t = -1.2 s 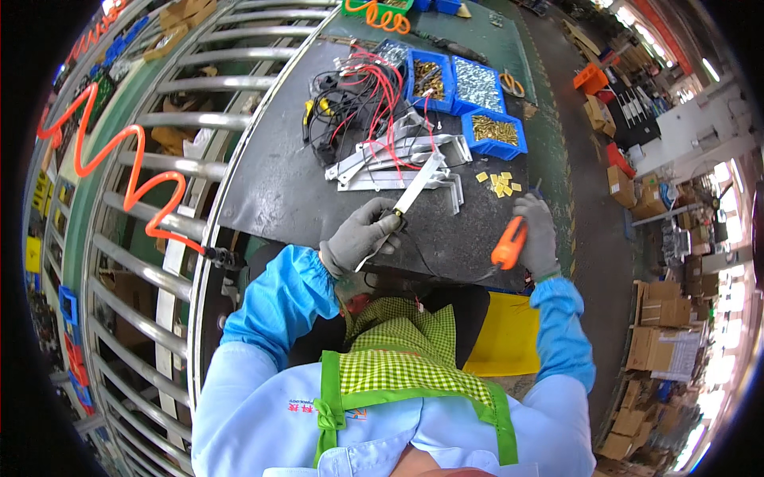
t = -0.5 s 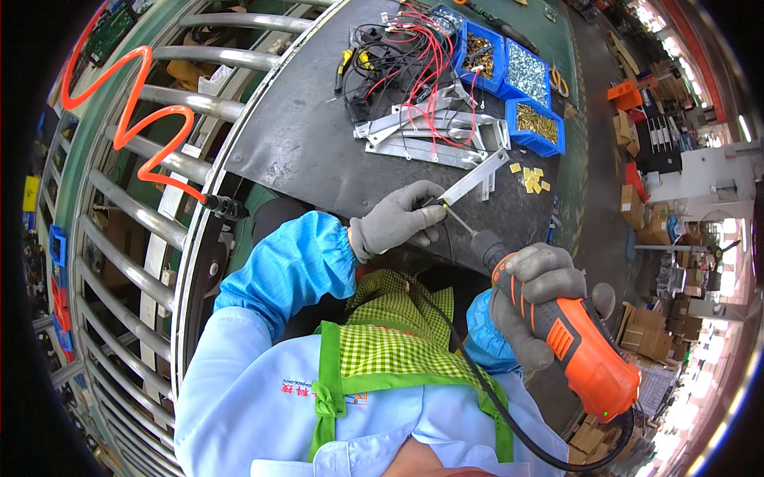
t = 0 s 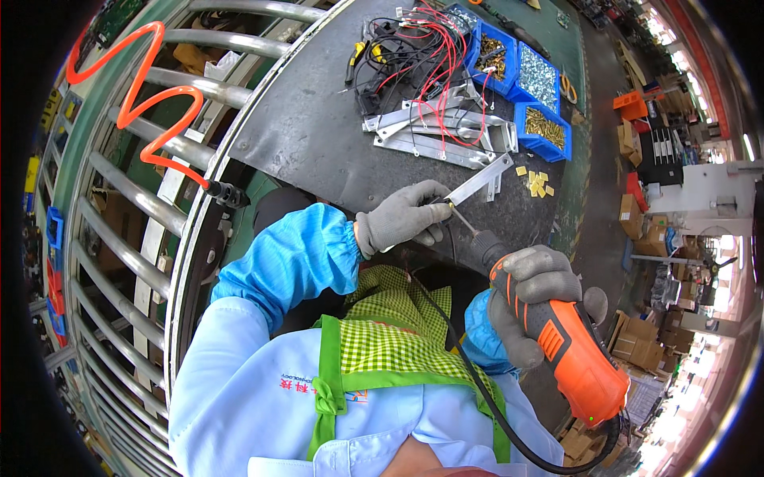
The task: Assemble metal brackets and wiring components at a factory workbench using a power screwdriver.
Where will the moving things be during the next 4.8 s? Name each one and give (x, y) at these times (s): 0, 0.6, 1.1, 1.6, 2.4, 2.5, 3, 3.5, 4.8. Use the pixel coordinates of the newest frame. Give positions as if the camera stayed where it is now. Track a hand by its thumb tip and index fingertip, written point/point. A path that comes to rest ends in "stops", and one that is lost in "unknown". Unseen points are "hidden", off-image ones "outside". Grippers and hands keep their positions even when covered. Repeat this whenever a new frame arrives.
orange power screwdriver: (556, 326) (543, 329) (553, 312) (579, 340) (523, 250) stops
bent metal bracket with black cable tie: (451, 202) (452, 207) (461, 222) (492, 225) (443, 202) stops
bent metal bracket: hidden hidden hidden hidden hidden hidden (461, 119) (697, 249) (680, 172)
black and red wire harness: (408, 60) (408, 60) (408, 60) (408, 60) (408, 60) (408, 60) (408, 60) (419, 56) (517, 110)
left hand: (449, 209)/(451, 206) (450, 222)/(450, 212) (455, 229)/(455, 215) (490, 230)/(492, 218) (407, 124)/(412, 108) (414, 124)/(419, 109) (436, 109)/(432, 96) (406, 55)/(403, 47) (420, 90)/(434, 78)
right hand: (519, 373)/(613, 295) (498, 365)/(565, 281) (521, 312)/(526, 260) (560, 343)/(606, 303) (537, 237)/(526, 216) (531, 227)/(522, 198) (479, 153)/(474, 128) (703, 236)/(689, 211) (671, 176)/(679, 175)

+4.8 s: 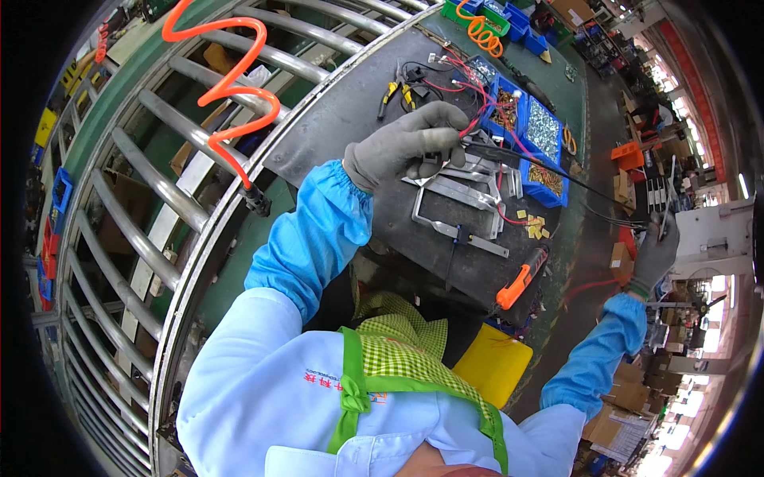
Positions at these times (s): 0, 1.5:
bent metal bracket: (666, 212) (470, 250)
black and red wire harness: (525, 159) (418, 204)
left hand: (454, 135)/(463, 126) (355, 86)/(375, 87)
right hand: (657, 217)/(665, 215) (459, 288)/(464, 271)

